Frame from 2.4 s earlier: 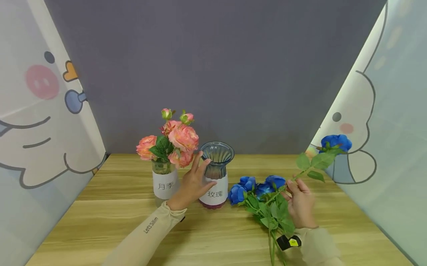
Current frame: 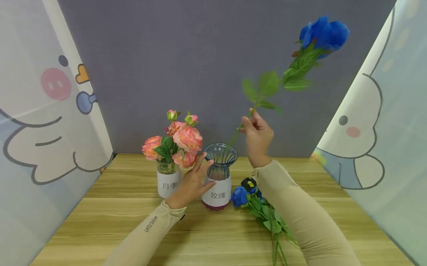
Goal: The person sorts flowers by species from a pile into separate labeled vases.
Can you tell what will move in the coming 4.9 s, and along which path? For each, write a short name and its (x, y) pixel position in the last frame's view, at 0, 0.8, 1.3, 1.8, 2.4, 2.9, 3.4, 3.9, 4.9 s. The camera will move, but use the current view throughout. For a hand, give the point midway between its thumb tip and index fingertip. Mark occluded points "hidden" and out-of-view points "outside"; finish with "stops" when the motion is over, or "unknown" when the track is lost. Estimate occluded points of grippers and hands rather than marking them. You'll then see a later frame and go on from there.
blue rose with leafy stem: (318, 43) (221, 40) (217, 63) (219, 77) (217, 102) (207, 116) stops
right hand: (248, 111) (225, 110) (222, 128) (225, 137) (227, 150) (245, 158) (268, 172) (273, 195) (270, 207)

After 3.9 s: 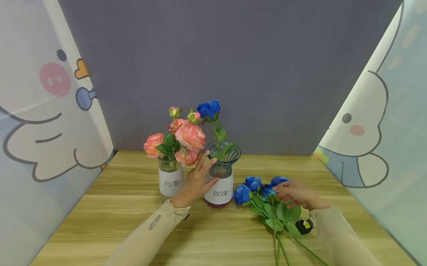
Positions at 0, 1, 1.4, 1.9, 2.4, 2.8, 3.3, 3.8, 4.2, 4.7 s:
dark blue rose with thin stem: (268, 191) (269, 191) (270, 189) (279, 179) (292, 169) (307, 169) (318, 159) (324, 143) (317, 127) (293, 116)
right hand: (276, 194) (272, 206) (273, 202) (280, 194) (289, 180) (299, 174) (311, 160) (316, 143) (305, 130) (281, 123)

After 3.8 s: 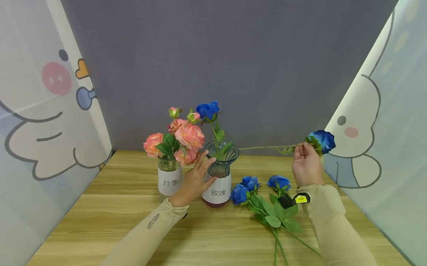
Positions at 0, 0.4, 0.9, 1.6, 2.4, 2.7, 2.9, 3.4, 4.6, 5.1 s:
dark blue rose with thin stem: (319, 143) (312, 128) (290, 117) (258, 114) (243, 124) (240, 129) (239, 131) (240, 132) (232, 147) (232, 147)
right hand: (312, 143) (301, 131) (278, 124) (250, 127) (238, 139) (235, 144) (234, 145) (236, 145) (250, 160) (277, 160)

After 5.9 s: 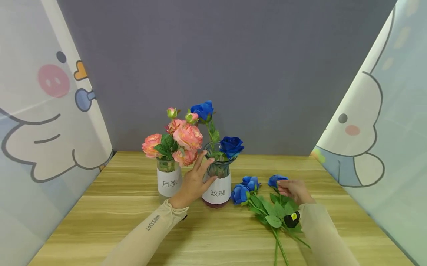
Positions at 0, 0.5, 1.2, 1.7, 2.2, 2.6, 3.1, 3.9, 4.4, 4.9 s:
large bright blue rose with leafy stem: (276, 183) (276, 183) (275, 184) (282, 179) (291, 166) (299, 154) (322, 142) (340, 129) (377, 129) (402, 133)
right hand: (279, 187) (283, 197) (278, 200) (281, 194) (291, 180) (298, 165) (319, 151) (334, 140) (357, 131) (377, 134)

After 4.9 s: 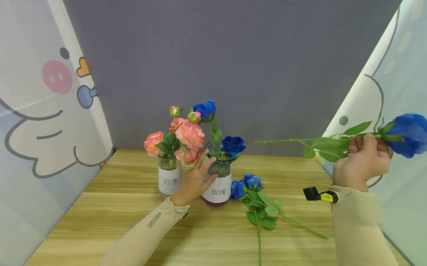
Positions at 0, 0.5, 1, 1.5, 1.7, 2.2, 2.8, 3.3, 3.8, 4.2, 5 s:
large bright blue rose with leafy stem: (402, 136) (402, 134) (381, 117) (358, 103) (356, 102) (345, 98) (322, 92) (282, 90) (257, 103) (256, 107) (253, 117)
right hand: (376, 136) (378, 131) (351, 117) (331, 106) (329, 105) (321, 106) (300, 104) (267, 107) (248, 119) (245, 123) (239, 131)

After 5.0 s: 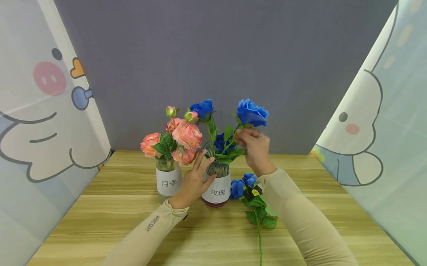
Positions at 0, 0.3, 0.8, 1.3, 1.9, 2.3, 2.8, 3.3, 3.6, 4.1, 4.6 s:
large bright blue rose with leafy stem: (251, 116) (251, 117) (242, 114) (230, 118) (221, 117) (218, 117) (202, 125) stops
right hand: (237, 130) (236, 132) (232, 130) (223, 137) (222, 136) (227, 139) (255, 145) (261, 160) (260, 170) (251, 194) (248, 201)

